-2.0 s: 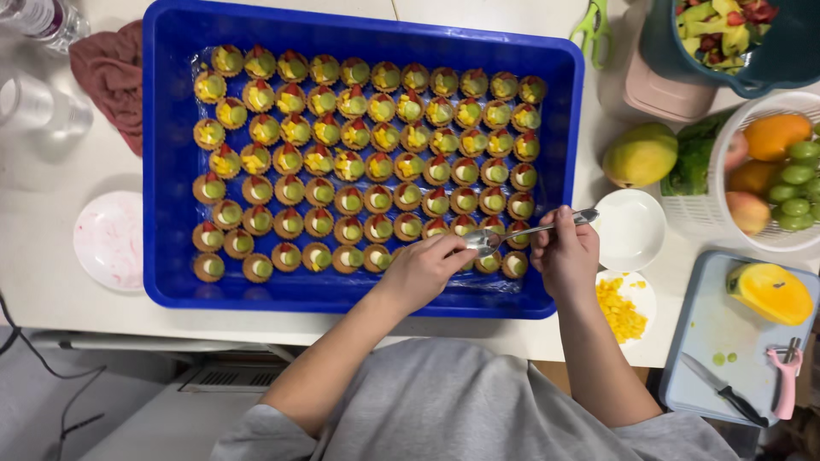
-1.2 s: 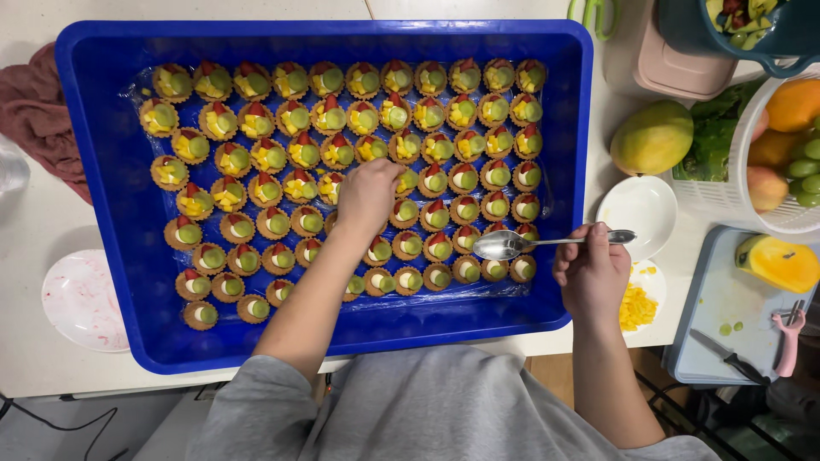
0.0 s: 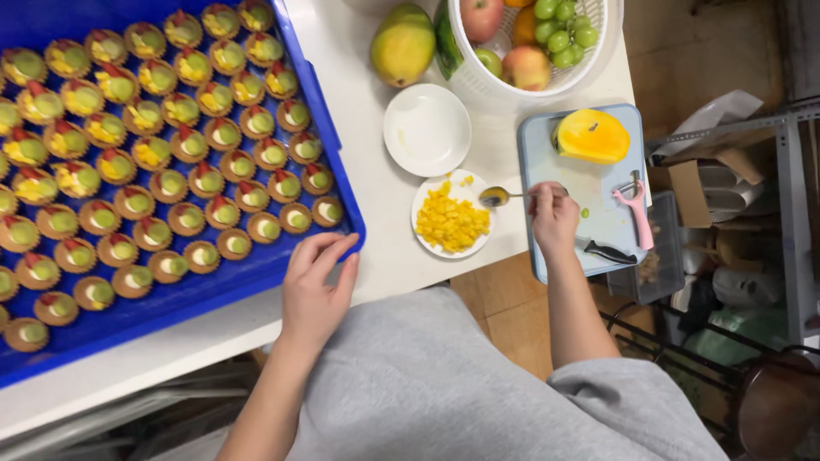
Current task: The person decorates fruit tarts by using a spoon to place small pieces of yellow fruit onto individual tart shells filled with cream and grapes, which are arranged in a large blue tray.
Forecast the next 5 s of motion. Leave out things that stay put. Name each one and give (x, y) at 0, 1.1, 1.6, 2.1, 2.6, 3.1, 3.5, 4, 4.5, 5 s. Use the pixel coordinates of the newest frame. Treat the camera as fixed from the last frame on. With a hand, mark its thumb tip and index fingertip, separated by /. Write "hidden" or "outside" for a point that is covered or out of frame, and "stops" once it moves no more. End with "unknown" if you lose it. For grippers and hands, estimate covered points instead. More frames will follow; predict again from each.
metal spoon: (520, 195) (437, 161) (305, 141) (330, 147) (328, 147) (290, 149) (280, 148) (273, 145) stops
spoonful of diced mango: hidden (380, 177) (243, 149) (268, 149) (266, 151) (229, 154) (224, 149) (215, 146) (214, 147) (207, 150)
left hand: (356, 257)/(353, 237) (339, 242)/(335, 221) (212, 205)/(204, 186) (248, 190)/(238, 169) (256, 189)/(243, 165) (239, 196)/(243, 168) (248, 200)/(239, 173) (248, 195)/(245, 176) (243, 189)/(229, 163) (244, 191)/(237, 166)
right hand: (544, 180)/(530, 189) (480, 135)/(462, 152) (336, 122)/(324, 135) (363, 129)/(349, 142) (361, 129)/(347, 141) (306, 132)/(301, 146) (295, 137)/(291, 146) (287, 135)/(283, 143) stops

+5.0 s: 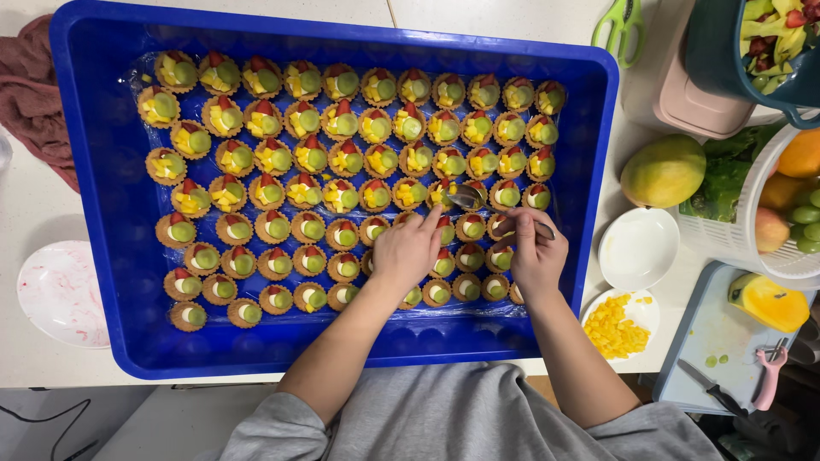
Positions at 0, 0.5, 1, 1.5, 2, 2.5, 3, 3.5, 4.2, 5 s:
metal spoon: (500, 214) (503, 213) (530, 233) (519, 220) (514, 217) (517, 218) (516, 221) (517, 227) (515, 227) (534, 226)
left hand: (440, 231)/(439, 203) (435, 224)/(430, 196) (446, 223)/(449, 203) (454, 233)/(465, 203) (454, 230)/(463, 206) (453, 223)/(454, 199) (460, 225)/(471, 202) (460, 215)/(469, 188) (457, 208)/(462, 183) (453, 216)/(457, 193)
right hand: (523, 216)/(507, 214) (529, 215)/(512, 212) (567, 234)/(547, 233) (543, 223)/(528, 220) (529, 216)/(517, 215) (536, 220)/(526, 219) (528, 224)/(521, 224) (524, 234)/(520, 233) (521, 240)/(520, 236) (539, 238)/(535, 235)

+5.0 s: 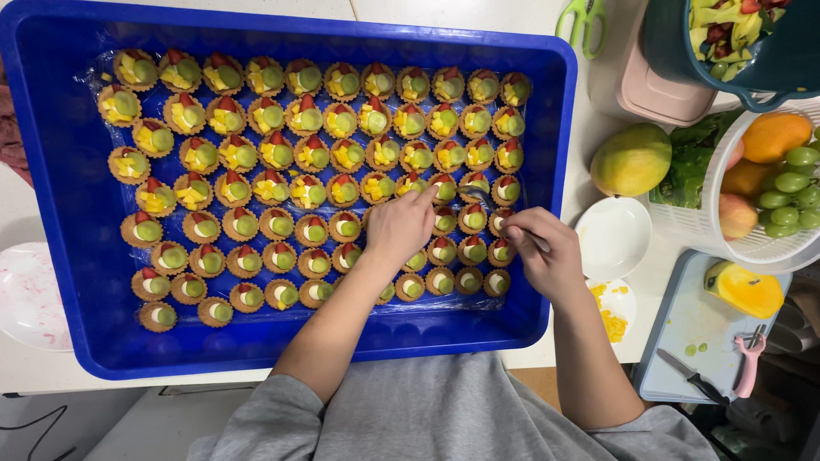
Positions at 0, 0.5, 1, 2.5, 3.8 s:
metal spoon: (504, 218) (511, 228) (537, 242) (660, 301) (646, 286)
left hand: (428, 210)/(432, 188) (437, 217)/(437, 195) (430, 213)/(430, 189) (547, 323)/(547, 301) (562, 274)/(561, 250)
right hand: (508, 229)/(505, 227) (513, 234)/(510, 232) (557, 257)/(547, 253) (688, 303)/(670, 302) (670, 286)/(651, 283)

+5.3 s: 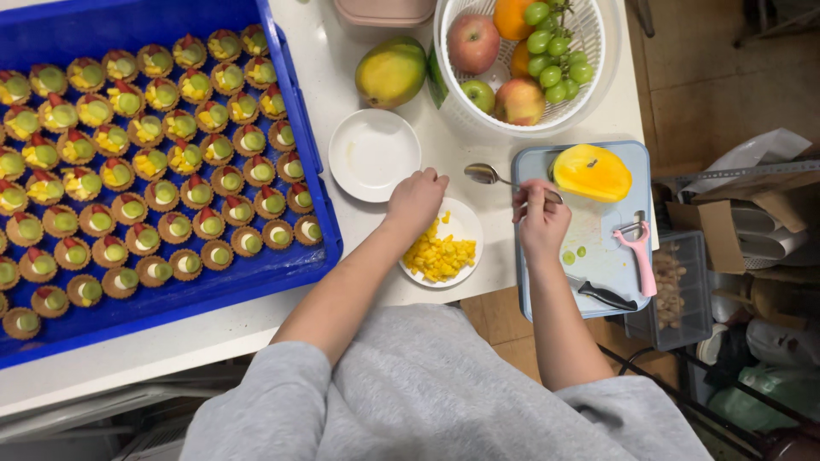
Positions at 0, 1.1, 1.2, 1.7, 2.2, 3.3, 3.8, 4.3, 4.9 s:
metal spoon: (512, 184) (501, 217) (494, 215) (487, 211) (496, 200) (320, 157) (306, 159) (310, 159) (306, 153)
spoonful of diced mango: hidden hidden hidden (442, 227) (443, 214) (270, 159) (261, 156) stops
left hand: (437, 193)/(443, 185) (423, 249)/(430, 243) (423, 250)/(428, 241) (422, 254)/(421, 236) (400, 240)/(400, 219) (243, 174)/(240, 166) (264, 174)/(258, 163) (258, 182)/(259, 178) (243, 165)/(245, 152)
right hand: (536, 183)/(523, 183) (520, 208)/(509, 216) (511, 200)/(499, 210) (509, 182)/(495, 196) (534, 179)/(518, 192) (345, 146)/(334, 155) (322, 149)/(318, 157) (328, 150)/(324, 158) (327, 142)/(321, 152)

